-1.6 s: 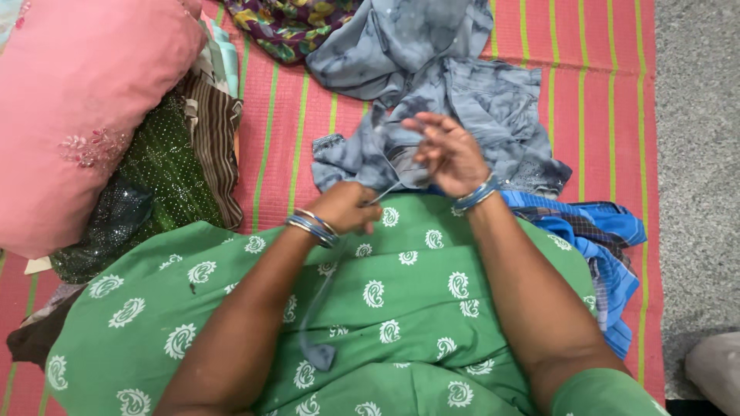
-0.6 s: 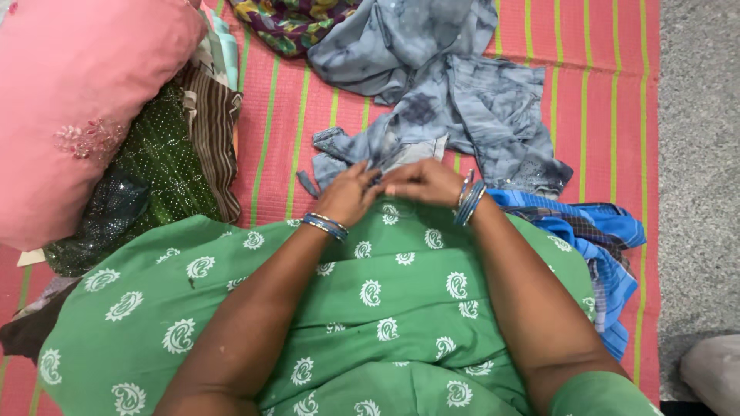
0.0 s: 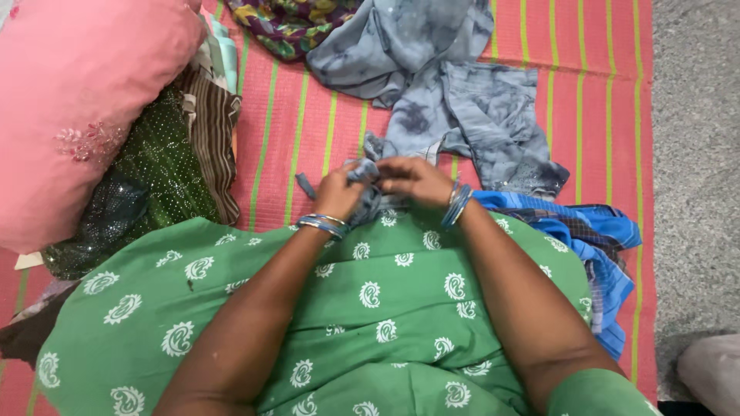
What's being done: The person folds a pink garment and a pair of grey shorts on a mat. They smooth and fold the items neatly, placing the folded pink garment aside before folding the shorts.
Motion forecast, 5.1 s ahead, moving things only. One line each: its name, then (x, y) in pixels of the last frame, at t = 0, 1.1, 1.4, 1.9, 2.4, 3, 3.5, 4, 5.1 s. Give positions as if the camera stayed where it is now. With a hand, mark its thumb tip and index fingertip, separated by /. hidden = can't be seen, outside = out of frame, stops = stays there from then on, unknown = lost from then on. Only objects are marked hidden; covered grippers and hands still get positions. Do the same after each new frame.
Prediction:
small grey-blue tie-dye garment with strings: (445, 129) (392, 122) (390, 122) (385, 114) (397, 121) (390, 136) (388, 152) (380, 153) (379, 147)
left hand: (368, 182)/(362, 163) (271, 142)/(262, 131) (269, 145)/(251, 142) (330, 177)/(301, 137) (264, 128)/(270, 119) (301, 137)/(293, 114) (364, 167)/(364, 148) (345, 168)/(347, 147) (370, 165)/(374, 144)
right hand: (392, 184)/(381, 170) (494, 122)/(500, 113) (463, 146)/(491, 126) (459, 128)/(448, 121) (529, 104)/(508, 80) (461, 112)/(451, 87) (384, 175)/(398, 115) (412, 145)/(412, 132) (379, 167)/(386, 140)

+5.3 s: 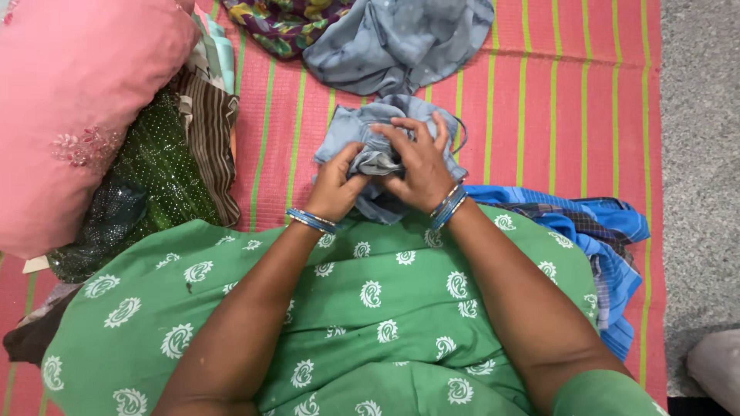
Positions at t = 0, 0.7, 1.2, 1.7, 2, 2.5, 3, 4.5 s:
small grey-blue tie-dye garment with strings: (379, 150) (403, 151) (408, 159) (383, 239) (376, 230) (323, 197) (333, 47) (334, 118)
left hand: (369, 174)/(373, 148) (329, 147)/(330, 125) (380, 190)/(315, 83) (399, 277)/(415, 162) (362, 199)/(384, 161) (302, 182)/(320, 153) (226, 3)/outside (232, 112)/(232, 97)
right hand: (379, 177)/(379, 134) (467, 140)/(471, 126) (478, 121)/(491, 117) (428, 233)/(418, 215) (421, 210)/(426, 160) (370, 229)/(363, 192) (481, 127)/(483, 116) (470, 131)/(469, 112)

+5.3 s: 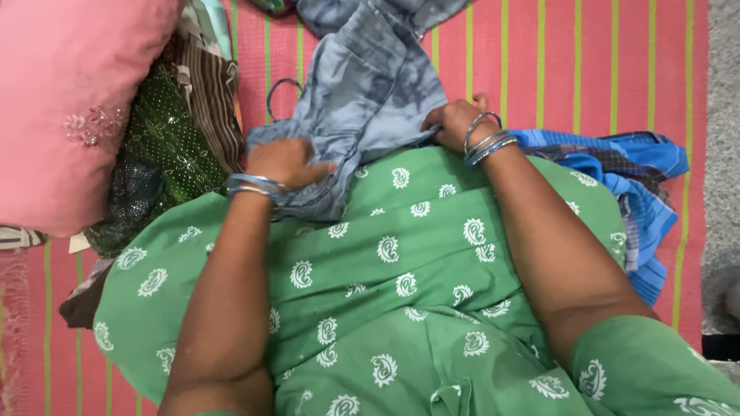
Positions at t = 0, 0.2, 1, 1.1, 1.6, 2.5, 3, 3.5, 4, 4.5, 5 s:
small grey-blue tie-dye garment with strings: (358, 104) (359, 104) (356, 102) (358, 105) (359, 111) (373, 108) (375, 109) (372, 117) (373, 116) (375, 99) (361, 118)
left hand: (330, 174)/(305, 162) (355, 144)/(337, 126) (343, 137)/(342, 121) (331, 137)/(332, 121) (342, 164)/(343, 164) (367, 173)/(346, 155) (337, 171)/(343, 162) (347, 206)/(345, 194) (335, 194)/(338, 179) (301, 135)/(296, 120) (237, 85)/(233, 64)
right hand: (440, 136)/(428, 133) (438, 132)/(423, 133) (419, 108)/(408, 101) (424, 101)/(415, 93) (434, 94)/(431, 88) (450, 89)/(450, 78) (455, 97)/(449, 88) (458, 111)/(450, 105) (443, 146)/(433, 134) (448, 112)/(442, 96) (463, 60)/(478, 45)

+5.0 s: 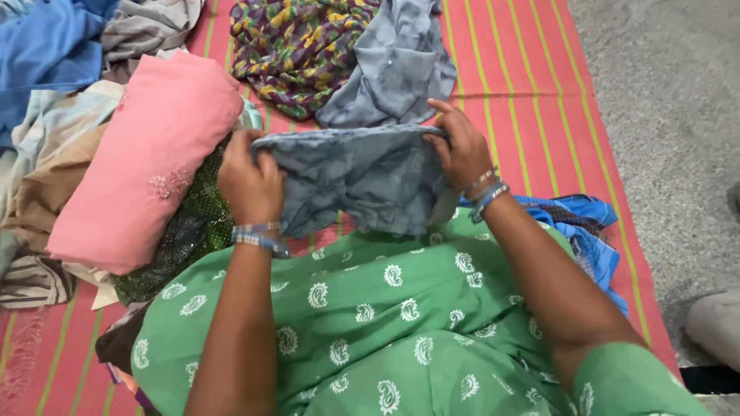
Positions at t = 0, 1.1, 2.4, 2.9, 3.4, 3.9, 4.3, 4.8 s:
left hand: (263, 150)/(262, 135) (334, 218)/(335, 213) (324, 212)/(318, 196) (302, 206)/(267, 198) (336, 235)/(330, 226) (301, 219)/(270, 207) (297, 220)/(272, 210) (295, 207)/(279, 201)
right hand: (430, 136)/(440, 126) (374, 212)/(370, 191) (413, 184)/(416, 159) (392, 198)/(386, 187) (402, 189)/(398, 189) (424, 197)/(411, 190) (430, 199)/(413, 186) (444, 189)/(435, 190)

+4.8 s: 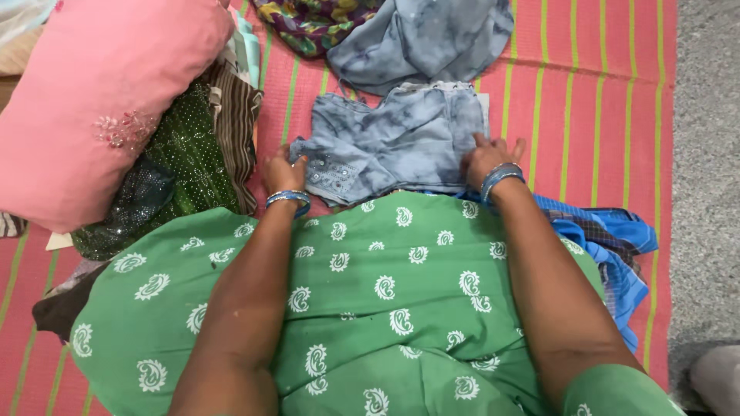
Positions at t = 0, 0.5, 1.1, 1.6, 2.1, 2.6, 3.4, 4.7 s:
small grey-blue tie-dye garment with strings: (391, 144) (395, 145) (446, 127) (431, 121) (434, 127) (440, 126) (439, 125) (446, 126)
left hand: (305, 158)/(288, 148) (308, 160)/(309, 151) (434, 89)/(436, 88) (370, 162)/(369, 159) (424, 193)/(421, 175) (432, 205)/(425, 179) (360, 172)/(340, 160) (405, 131)/(406, 121)
right hand: (475, 170)/(464, 168) (412, 183)/(401, 170) (415, 198)/(412, 179) (447, 160)/(445, 157) (452, 176)/(447, 174) (415, 163)/(414, 132) (420, 164)/(418, 135) (419, 135)/(420, 125)

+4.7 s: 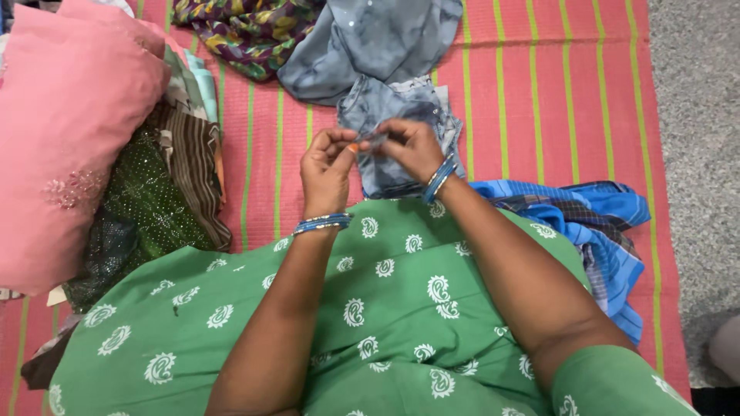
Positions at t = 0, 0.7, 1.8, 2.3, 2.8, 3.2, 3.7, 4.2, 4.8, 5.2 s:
small grey-blue tie-dye garment with strings: (397, 129) (392, 135) (392, 128) (370, 142) (384, 130) (379, 130) (383, 129) (372, 134) (371, 142) (364, 137)
left hand: (354, 144)/(353, 134) (357, 167)/(376, 135) (369, 151)/(366, 152) (340, 153)/(331, 163) (389, 166)/(367, 126) (387, 170)/(361, 128) (380, 164)/(336, 131) (346, 152)/(323, 165) (346, 149)/(350, 154) (349, 157)/(345, 134)
right hand: (375, 144)/(374, 133) (422, 115)/(421, 97) (435, 107)/(428, 91) (397, 137)/(383, 112) (384, 174)/(372, 140) (381, 179)/(368, 142) (377, 181)/(366, 139) (378, 177)/(366, 137) (384, 172)/(369, 145) (393, 131)/(404, 96)

